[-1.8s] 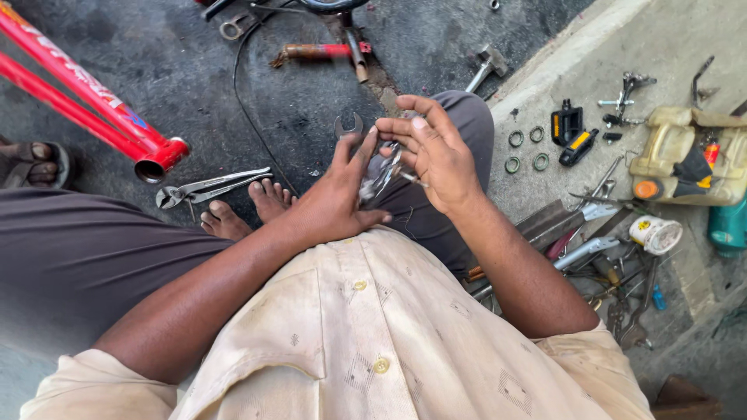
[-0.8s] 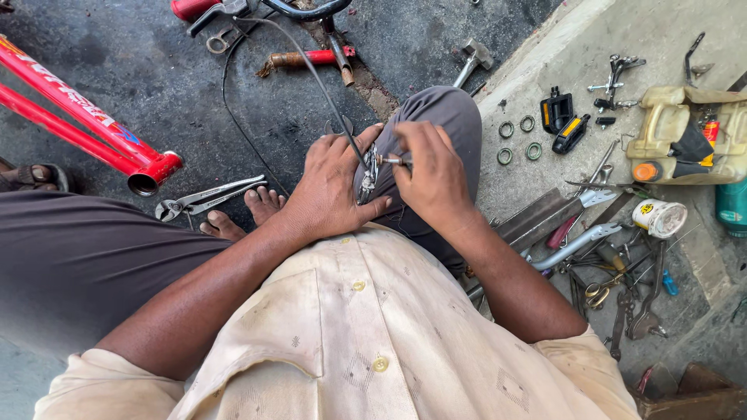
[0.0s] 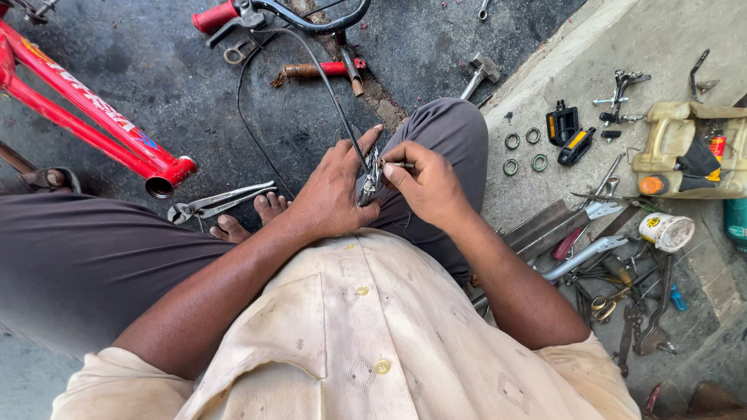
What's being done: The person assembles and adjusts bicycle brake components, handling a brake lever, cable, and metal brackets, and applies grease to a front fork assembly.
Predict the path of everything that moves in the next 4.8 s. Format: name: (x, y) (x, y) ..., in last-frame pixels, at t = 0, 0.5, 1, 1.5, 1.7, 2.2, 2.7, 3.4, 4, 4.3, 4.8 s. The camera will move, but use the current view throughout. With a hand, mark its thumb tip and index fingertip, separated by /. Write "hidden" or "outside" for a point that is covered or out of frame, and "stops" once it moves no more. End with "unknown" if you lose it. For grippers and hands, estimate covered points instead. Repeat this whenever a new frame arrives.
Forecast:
silver brake caliper with cable: (371, 176) (367, 174) (369, 173) (366, 173) (366, 172) (364, 172) (368, 162) (360, 160) (367, 167) stops
right hand: (388, 167)/(385, 162) (392, 168)/(396, 156) (385, 171)/(384, 157) (407, 146)/(400, 151) (401, 162)/(401, 154) (403, 175)/(404, 142) (400, 180)/(403, 135) (403, 155)/(388, 139) (409, 167)/(397, 147) (384, 158)/(377, 156) (418, 147)/(415, 147)

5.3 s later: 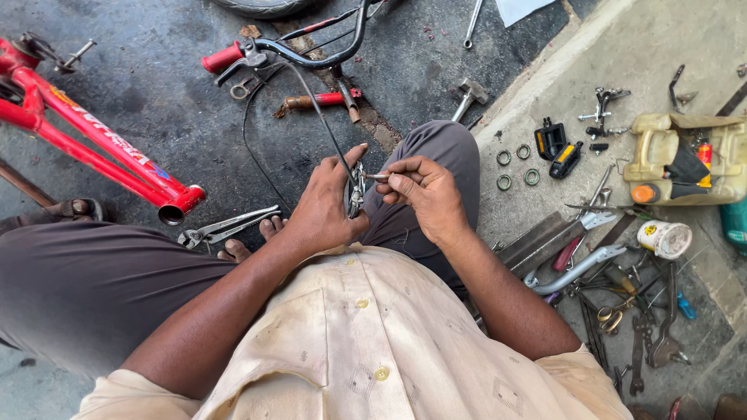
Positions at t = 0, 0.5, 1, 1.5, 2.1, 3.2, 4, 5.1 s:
silver brake caliper with cable: (356, 190) (359, 193) (362, 189) (357, 190) (363, 188) (345, 190) (359, 193) (427, 55)
left hand: (360, 220)/(359, 142) (359, 221)/(361, 143) (361, 220)/(363, 143) (360, 221)/(360, 143) (362, 218)/(366, 139) (359, 222)/(370, 147) (359, 220)/(365, 144) (283, 205)/(265, 189)
right hand: (394, 177)/(388, 169) (377, 175)/(374, 174) (409, 165)/(401, 154) (403, 172)/(398, 170) (398, 172)/(393, 169) (393, 170)/(387, 164) (415, 157)/(384, 148) (442, 46)/(431, 36)

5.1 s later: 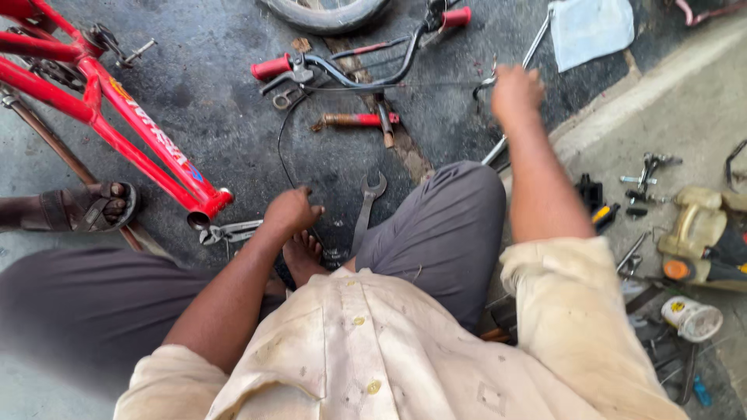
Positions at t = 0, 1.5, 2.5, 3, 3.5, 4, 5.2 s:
silver brake caliper with cable: (488, 84) (526, 92) stops
rusty red stem tube: (356, 120) (372, 136) (700, 151) stops
small metal bracket with ring hole: (285, 99) (285, 99) (297, 104) (287, 98) (303, 125) (338, 125) (436, 163)
round metal headset nut: hidden (365, 77) (365, 77) (365, 77) (369, 85) (373, 92) (483, 103)
left hand: (322, 211)/(307, 192) (357, 162)/(345, 168) (297, 112)/(294, 90) (297, 110)/(286, 97) (297, 130)/(301, 122) (335, 135)/(339, 117) (429, 167)/(433, 156)
right hand: (507, 80)/(498, 69) (395, 134)/(377, 108) (674, 169)/(696, 145) (685, 146)/(725, 129) (343, 96)/(344, 89) (374, 91)/(367, 84) (445, 175)/(459, 145)

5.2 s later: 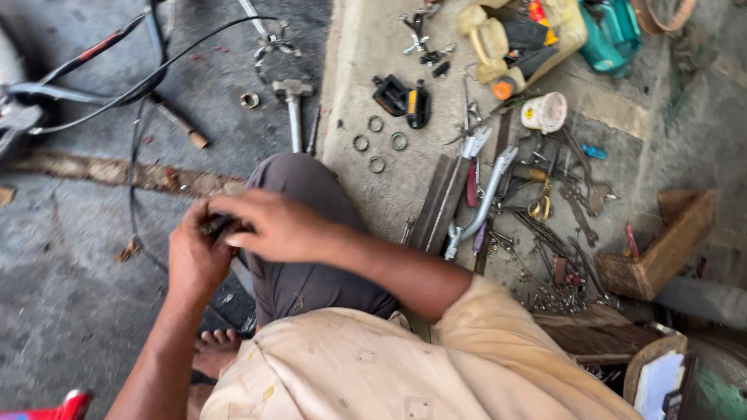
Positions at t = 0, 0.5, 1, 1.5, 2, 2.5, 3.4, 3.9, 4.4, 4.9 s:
small metal bracket with ring hole: (222, 225) (138, 234) (79, 283) (56, 288) (23, 305) (42, 307) (31, 316) (43, 315) (56, 314) (138, 267)
steel hammer: (294, 117) (282, 101) (295, 85) (172, 181) (106, 261) (87, 259) (111, 266) (146, 234) (187, 210) (205, 220)
left hand: (230, 223)/(226, 209) (160, 231)/(157, 216) (86, 282)/(74, 274) (58, 288)/(49, 288) (42, 296)/(41, 298) (65, 295)/(49, 305) (79, 297)/(51, 303) (77, 280)/(79, 277) (66, 295)/(67, 292) (141, 259)/(143, 261)
right hand: (233, 236)/(218, 201) (287, 113)/(293, 104) (282, 96)/(293, 99) (148, 206)/(156, 198) (112, 280)/(100, 258) (86, 279)/(87, 260) (116, 284)/(111, 264) (124, 257)/(148, 247) (162, 216)/(174, 216) (333, 181)/(347, 155)

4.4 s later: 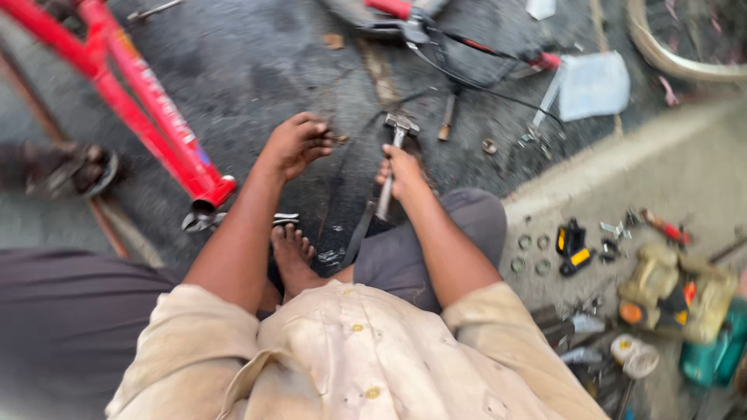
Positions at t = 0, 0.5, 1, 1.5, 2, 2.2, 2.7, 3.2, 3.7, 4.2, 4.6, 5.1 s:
small metal bracket with ring hole: (327, 136) (346, 155) (323, 131) (286, 121) (312, 142) (317, 134) (322, 133) (326, 134) (321, 138) (332, 145) (331, 145) (299, 104)
steel hammer: (392, 157) (392, 174) (392, 174) (392, 174) (392, 174) (398, 152) (357, 154) (356, 153) (345, 145) (360, 134) (355, 125) (356, 132)
grey steel rail piece: (556, 330) (556, 330) (532, 332) (365, 129) (307, 80) stops
left hand: (321, 127)/(320, 126) (347, 152)/(345, 153) (319, 140)/(321, 140) (285, 124)/(288, 127) (311, 149)/(308, 149) (315, 144)/(309, 148) (320, 144)/(312, 150) (322, 146)/(312, 150) (322, 143)/(305, 134) (324, 144)/(332, 149) (324, 147)/(326, 144) (299, 116)/(307, 114)
right hand: (388, 147)/(391, 154) (543, 263)/(568, 261) (531, 319)/(557, 303) (368, 132)/(364, 103) (378, 108)/(391, 94) (388, 157)/(413, 159) (352, 156)/(363, 148) (350, 163)/(361, 150) (346, 156)/(355, 149) (340, 146)/(350, 139) (337, 139)/(345, 128) (345, 147)/(351, 139)

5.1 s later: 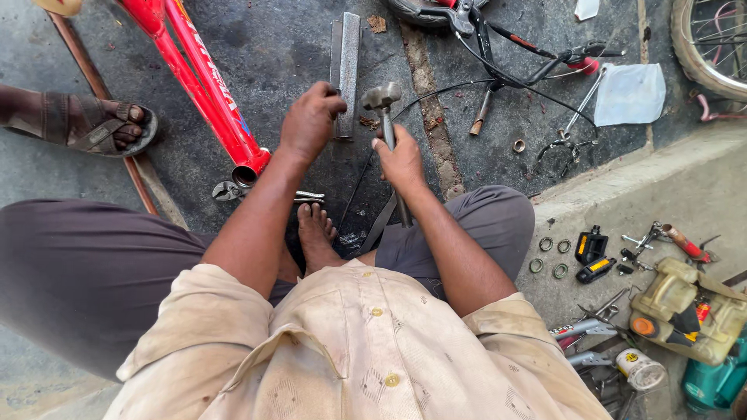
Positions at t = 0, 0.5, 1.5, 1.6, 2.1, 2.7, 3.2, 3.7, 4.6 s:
small metal bracket with ring hole: (335, 98) (341, 110) (346, 105) (347, 105) (348, 111) (347, 114) (347, 115) (367, 126) (341, 118)
steel hammer: (388, 131) (380, 128) (373, 136) (379, 132) (370, 121) (367, 127) (372, 122) (399, 130) (378, 147)
left hand: (334, 110)/(343, 108) (331, 101)/(337, 101) (343, 113)/(341, 90) (342, 112)/(342, 90) (340, 127)/(335, 110) (344, 121)/(341, 116) (341, 118)/(339, 114) (352, 118)/(348, 111) (337, 122)/(339, 106)
right hand: (375, 144)/(382, 138) (374, 143)/(384, 132) (369, 150)/(381, 146) (374, 144)/(387, 140) (369, 140)/(385, 120) (366, 143)/(383, 123) (369, 137)/(375, 137) (376, 139)/(387, 130) (372, 157)/(384, 144)

